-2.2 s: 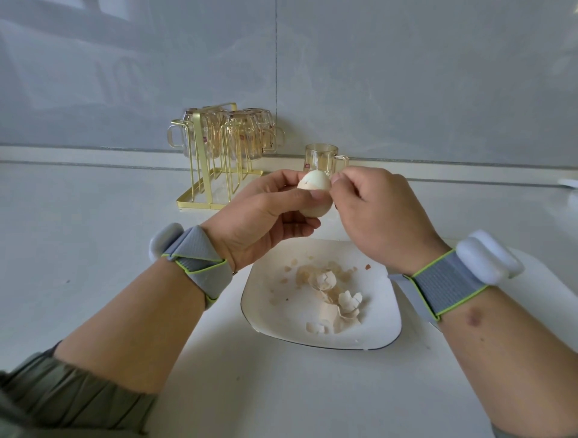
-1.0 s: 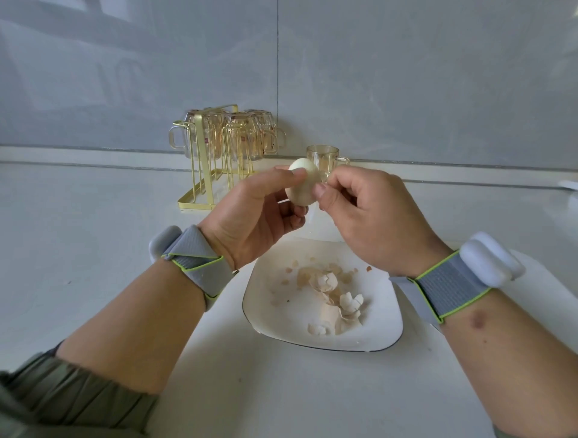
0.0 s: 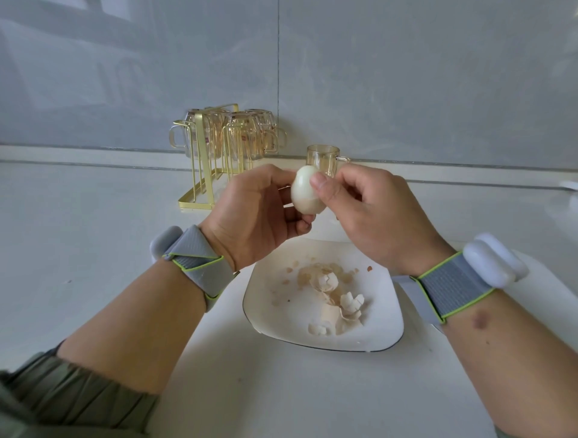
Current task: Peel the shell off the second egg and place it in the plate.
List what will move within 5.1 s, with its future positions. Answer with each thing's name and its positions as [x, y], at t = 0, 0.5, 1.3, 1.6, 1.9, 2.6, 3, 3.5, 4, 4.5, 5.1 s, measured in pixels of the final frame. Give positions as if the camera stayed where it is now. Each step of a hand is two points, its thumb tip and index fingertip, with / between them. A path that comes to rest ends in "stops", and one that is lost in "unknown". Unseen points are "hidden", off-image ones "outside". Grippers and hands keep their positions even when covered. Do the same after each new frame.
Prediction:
boiled egg: [308, 190] [316, 189] [312, 188] [312, 192] [319, 196] [318, 194] [310, 195] [307, 195] [310, 195] [317, 194] [319, 196]
left hand: [297, 180]/[316, 187] [308, 179]/[322, 184] [308, 197]/[320, 184] [318, 203]/[323, 184] [325, 212]/[332, 187] [330, 207]/[327, 191] [309, 210]/[322, 188] [297, 216]/[317, 186] [307, 217]/[325, 188] [325, 211]/[327, 187] [330, 217]/[333, 188]
right hand: [314, 173]/[341, 210] [339, 170]/[349, 203] [358, 171]/[367, 196] [355, 183]/[355, 211] [340, 173]/[370, 210] [332, 167]/[355, 206] [349, 165]/[368, 200] [346, 166]/[347, 203] [316, 174]/[348, 213] [339, 172]/[360, 209] [339, 178]/[363, 211]

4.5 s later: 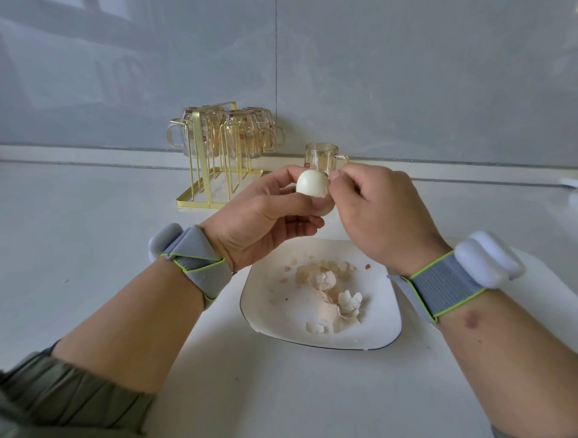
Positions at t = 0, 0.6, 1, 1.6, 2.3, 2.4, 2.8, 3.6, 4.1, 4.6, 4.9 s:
boiled egg: [314, 191] [316, 194] [306, 190] [307, 194] [307, 188] [305, 188] [303, 186] [311, 179] stops
left hand: [323, 208]/[325, 185] [328, 215]/[331, 186] [300, 201]/[315, 186] [300, 209]/[316, 191] [318, 208]/[317, 183] [316, 206]/[316, 182] [302, 204]/[314, 182] [292, 192]/[319, 181] [317, 190]/[329, 183] [311, 188]/[322, 178] [321, 194]/[322, 180]
right hand: [337, 170]/[358, 207] [337, 176]/[360, 209] [333, 183]/[344, 210] [312, 177]/[342, 217] [328, 186]/[342, 213] [331, 186]/[346, 209] [339, 189]/[357, 216] [311, 171]/[338, 214] [331, 167]/[329, 204] [331, 157]/[339, 208] [334, 161]/[336, 207]

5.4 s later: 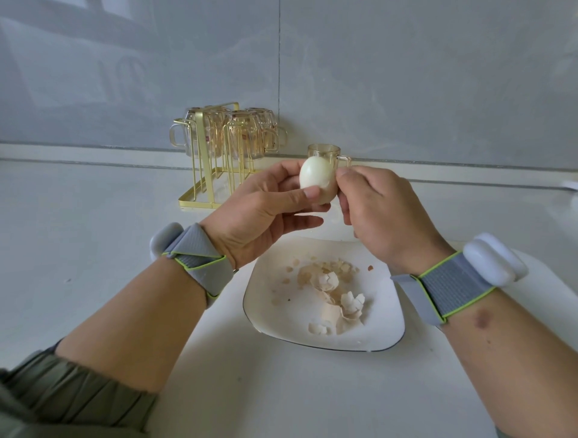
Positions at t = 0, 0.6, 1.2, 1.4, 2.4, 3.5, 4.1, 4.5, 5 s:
boiled egg: [318, 181] [319, 188] [319, 184] [322, 184] [320, 189] [297, 202] [296, 201] [305, 195] [314, 193]
left hand: [321, 194]/[322, 172] [319, 200]/[325, 182] [306, 190]/[325, 180] [313, 184]/[332, 182] [319, 192]/[330, 184] [310, 183]/[313, 187] [312, 168]/[313, 191] [303, 158]/[326, 192] [313, 182]/[318, 181]
right hand: [343, 165]/[339, 210] [347, 177]/[345, 211] [347, 173]/[336, 215] [337, 159]/[340, 213] [324, 167]/[326, 204] [336, 195]/[315, 184] [325, 173]/[328, 200] [314, 192]/[317, 198] [330, 176]/[331, 198]

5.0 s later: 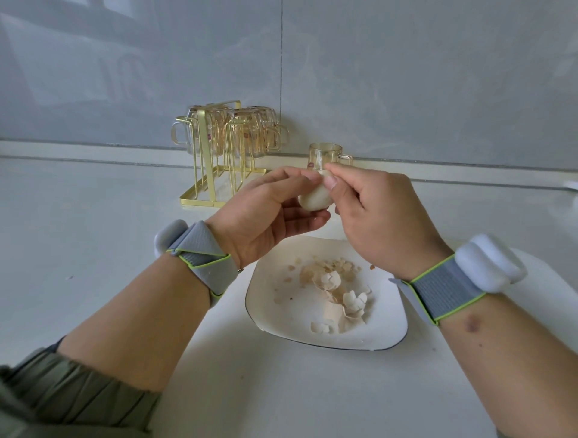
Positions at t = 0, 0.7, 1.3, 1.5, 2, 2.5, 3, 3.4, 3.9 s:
boiled egg: [316, 191] [319, 197] [320, 197] [319, 197] [311, 193] [309, 195] [308, 208] [301, 201] [295, 193]
long strip of eggshell: hidden hidden hidden hidden [339, 187] [346, 183] [346, 172] [327, 193] [352, 161]
left hand: [316, 180]/[320, 180] [314, 187]/[325, 186] [327, 186]/[331, 193] [325, 185]/[331, 193] [307, 180]/[326, 185] [302, 185]/[325, 184] [313, 197]/[321, 200] [306, 190]/[308, 192] [293, 182]/[301, 185]
right hand: [333, 174]/[334, 197] [357, 168]/[336, 177] [334, 173]/[320, 188] [337, 173]/[323, 185] [354, 171]/[335, 175] [378, 161]/[358, 169] [388, 137]/[361, 151] [344, 163]/[331, 187] [412, 119]/[385, 143]

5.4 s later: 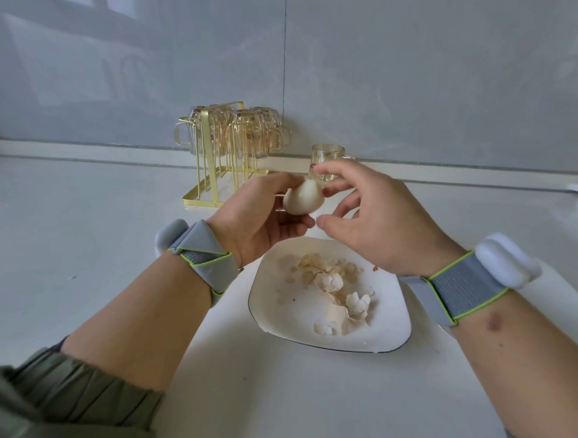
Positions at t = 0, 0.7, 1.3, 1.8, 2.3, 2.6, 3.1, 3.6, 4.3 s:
boiled egg: [303, 197] [330, 184] [318, 193] [322, 192] [321, 190] [334, 192] [348, 193] [355, 206] [401, 224]
left hand: [302, 181]/[311, 191] [304, 190]/[321, 196] [314, 183]/[318, 189] [314, 179]/[316, 181] [314, 177]/[308, 182] [310, 175]/[307, 186] [310, 223]/[311, 198] [311, 241]/[301, 233] [334, 224]/[321, 228]
right hand: [320, 214]/[313, 167] [346, 174]/[338, 167] [327, 189]/[327, 179] [349, 184]/[350, 200] [336, 178]/[332, 175] [327, 187]/[330, 162] [343, 178]/[338, 168] [347, 193]/[341, 185] [388, 216]/[384, 215]

